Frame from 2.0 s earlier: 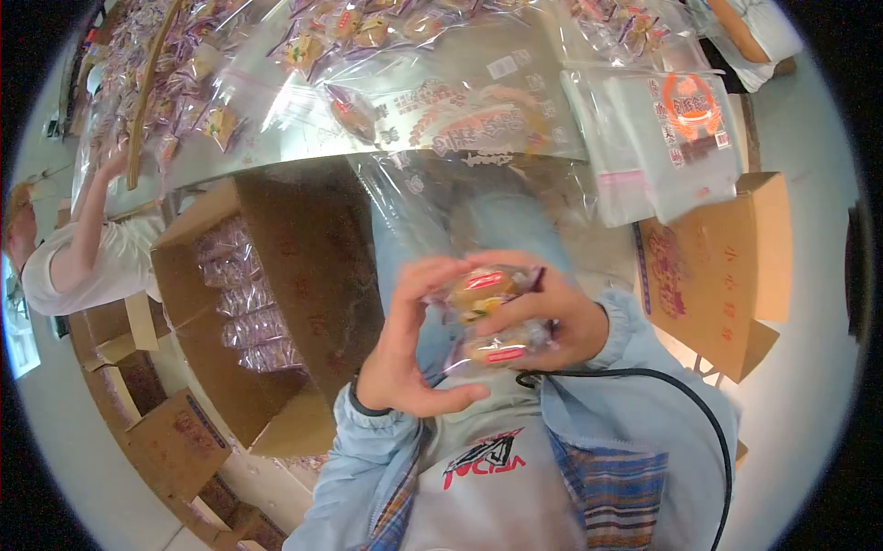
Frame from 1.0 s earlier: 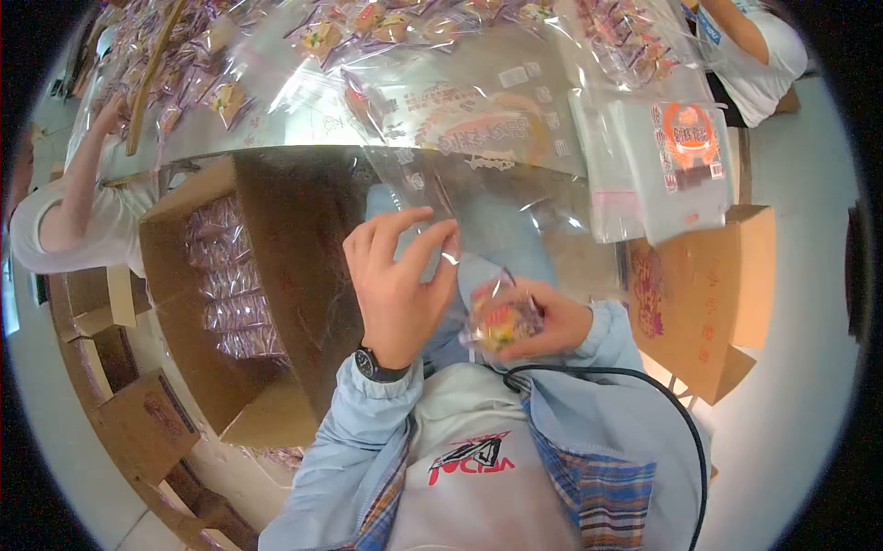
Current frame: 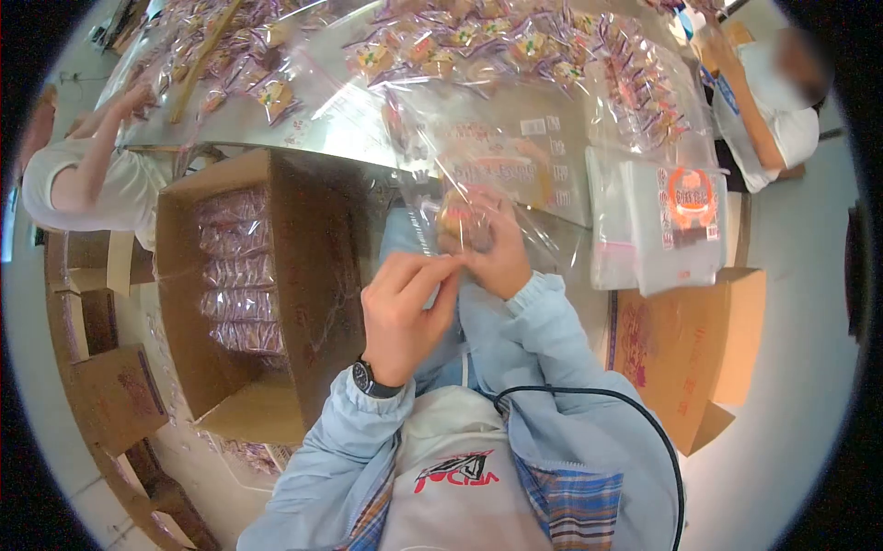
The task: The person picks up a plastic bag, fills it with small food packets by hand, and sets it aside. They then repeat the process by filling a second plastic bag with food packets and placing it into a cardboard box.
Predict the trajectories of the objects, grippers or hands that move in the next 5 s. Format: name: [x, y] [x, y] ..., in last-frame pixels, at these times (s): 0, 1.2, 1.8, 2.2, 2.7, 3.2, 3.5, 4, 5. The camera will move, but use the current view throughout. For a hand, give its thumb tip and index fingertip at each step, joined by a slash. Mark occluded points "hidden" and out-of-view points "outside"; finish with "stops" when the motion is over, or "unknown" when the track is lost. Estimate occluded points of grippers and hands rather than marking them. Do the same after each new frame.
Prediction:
clear printed plastic bag: [490, 176] [500, 166] [504, 164] [499, 160] [496, 154] [501, 150] [499, 149] [498, 149] [489, 153]
bunch of wrapped cake packets: [466, 220] [429, 120] [413, 126] [424, 122] [421, 123] [423, 123] [427, 116] [414, 116] [404, 123]
left hand: [446, 272]/[454, 258] [468, 291]/[483, 274] [474, 288]/[484, 277] [467, 287]/[476, 276] [474, 284]/[478, 273] [476, 282]/[482, 273] [477, 285]/[481, 275] [477, 287]/[482, 274] [465, 290]/[467, 280]
right hand: [445, 238]/[455, 200] [407, 140]/[422, 103] [430, 143]/[437, 104] [431, 142]/[419, 119] [418, 135]/[421, 118] [412, 137]/[416, 117] [418, 128]/[428, 112] [415, 138]/[423, 98] [424, 135]/[437, 117]

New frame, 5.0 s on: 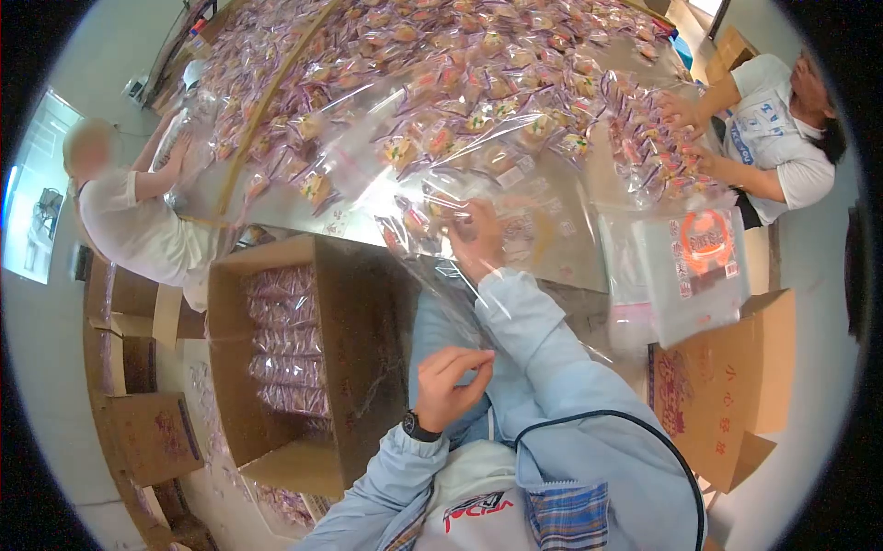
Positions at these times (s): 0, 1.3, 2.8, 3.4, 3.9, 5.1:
clear printed plastic bag: [499, 245] [502, 250] [490, 247] [489, 257] [470, 246] [460, 231]
bunch of wrapped cake packets: [430, 214] [440, 214] [461, 185] stops
left hand: [487, 362]/[487, 355] [464, 377]/[453, 355] [446, 347]/[438, 333] [447, 319]/[435, 294] [476, 306]/[417, 277] [460, 265]/[419, 234]
right hand: [449, 224]/[458, 207] [457, 237]/[477, 189] [489, 265]/[493, 231] [624, 231]/[620, 205] [479, 146]/[488, 131] [435, 150]/[448, 91]

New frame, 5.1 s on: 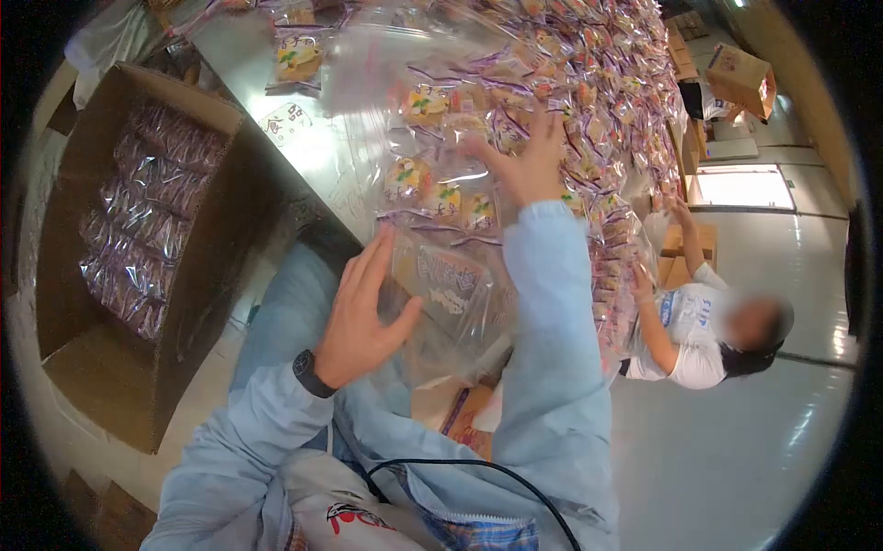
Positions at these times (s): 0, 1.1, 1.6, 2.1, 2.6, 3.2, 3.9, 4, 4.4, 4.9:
clear printed plastic bag: [441, 269] [449, 298] [457, 321] [486, 345] [490, 357] [501, 372] [511, 350] [501, 351] [444, 265] [453, 258]
bunch of wrapped cake packets: [541, 127] [572, 119] [607, 360] [541, 416] [425, 443] [476, 371] [494, 326] [506, 305] [494, 259] [498, 249]
single wrapped cake packet: hidden hidden hidden hidden hidden hidden hidden [147, 300] [146, 258] [147, 240]
left hand: [413, 303]/[391, 232] [350, 378]/[355, 372] [435, 454]/[453, 447] [436, 413]/[474, 399] [448, 397]/[472, 392] [449, 403]/[471, 404] [455, 405]/[473, 405] [432, 410]/[449, 411] [164, 294]/[146, 276] [158, 245]/[129, 216]
right hand: [472, 144]/[537, 104] [545, 130]/[589, 106] [582, 384]/[631, 359] [528, 444]/[561, 406] [448, 457]/[436, 393] [457, 381]/[519, 365] [463, 335]/[512, 320] [469, 313]/[515, 300] [461, 262]/[511, 253] [467, 253]/[516, 245]

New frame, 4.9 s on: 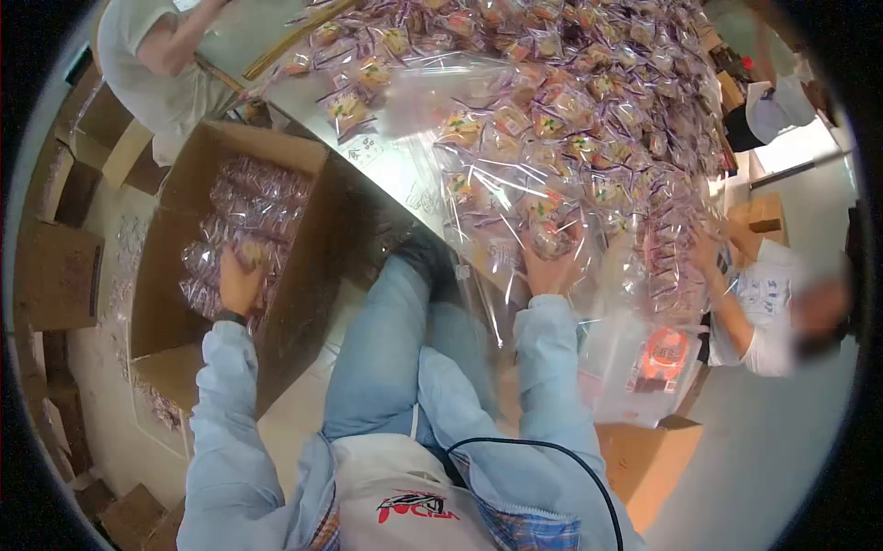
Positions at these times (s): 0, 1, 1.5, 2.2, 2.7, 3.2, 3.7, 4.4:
clear printed plastic bag: [513, 241] [515, 259] [516, 259] [521, 262] [530, 267] [537, 255] [526, 242] [515, 246]
bunch of wrapped cake packets: [549, 227] [547, 236] [541, 231] [538, 239] [538, 243] [540, 235] [530, 225] [530, 225]
single wrapped cake packet: [251, 255] [352, 109] [355, 116] [362, 118] stops
left hand: [261, 259]/[233, 237] [374, 132]/[324, 99] [365, 143]/[312, 109] [476, 355]/[482, 350] [529, 313]/[498, 268] [518, 246]/[515, 195] [506, 217]/[515, 183] [493, 210]/[496, 183]
right hand: [524, 235]/[564, 222] [521, 235]/[570, 222] [514, 238]/[564, 217] [508, 251]/[563, 219] [516, 245]/[564, 216] [520, 248]/[562, 210] [511, 243]/[539, 215] [535, 243]/[547, 224]

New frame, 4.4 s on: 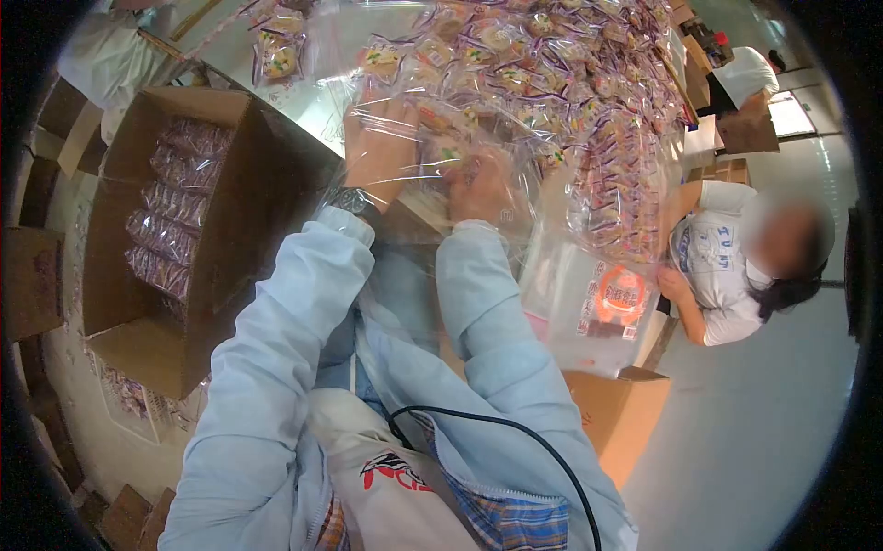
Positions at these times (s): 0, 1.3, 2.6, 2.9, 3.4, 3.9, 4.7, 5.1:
bunch of wrapped cake packets: [453, 152] [465, 135] [471, 142] [471, 150] [467, 149] [476, 153] stops
left hand: [407, 135]/[410, 107] [450, 178]/[451, 145] [449, 158]/[448, 119] [436, 155]/[447, 121] [451, 150]/[464, 121] [461, 151]/[469, 124] [458, 155]/[464, 127] [454, 158]/[465, 127]
right hand: [460, 171]/[471, 149] [443, 172]/[464, 134] [454, 155]/[498, 137] [453, 156]/[487, 137] [455, 162]/[476, 132] [472, 156]/[502, 135] [494, 158]/[517, 145] [482, 160]/[502, 144]

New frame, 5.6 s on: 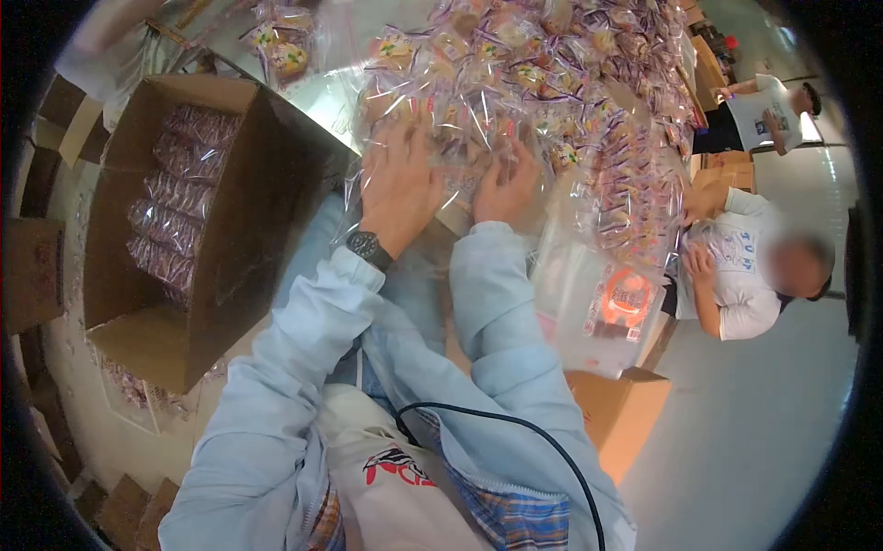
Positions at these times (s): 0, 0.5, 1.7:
left hand: [433, 167]/[424, 127] [413, 169]/[394, 122] [438, 217]/[443, 159]
right hand: [496, 158]/[513, 141] [500, 160]/[519, 139] [472, 170]/[504, 137]

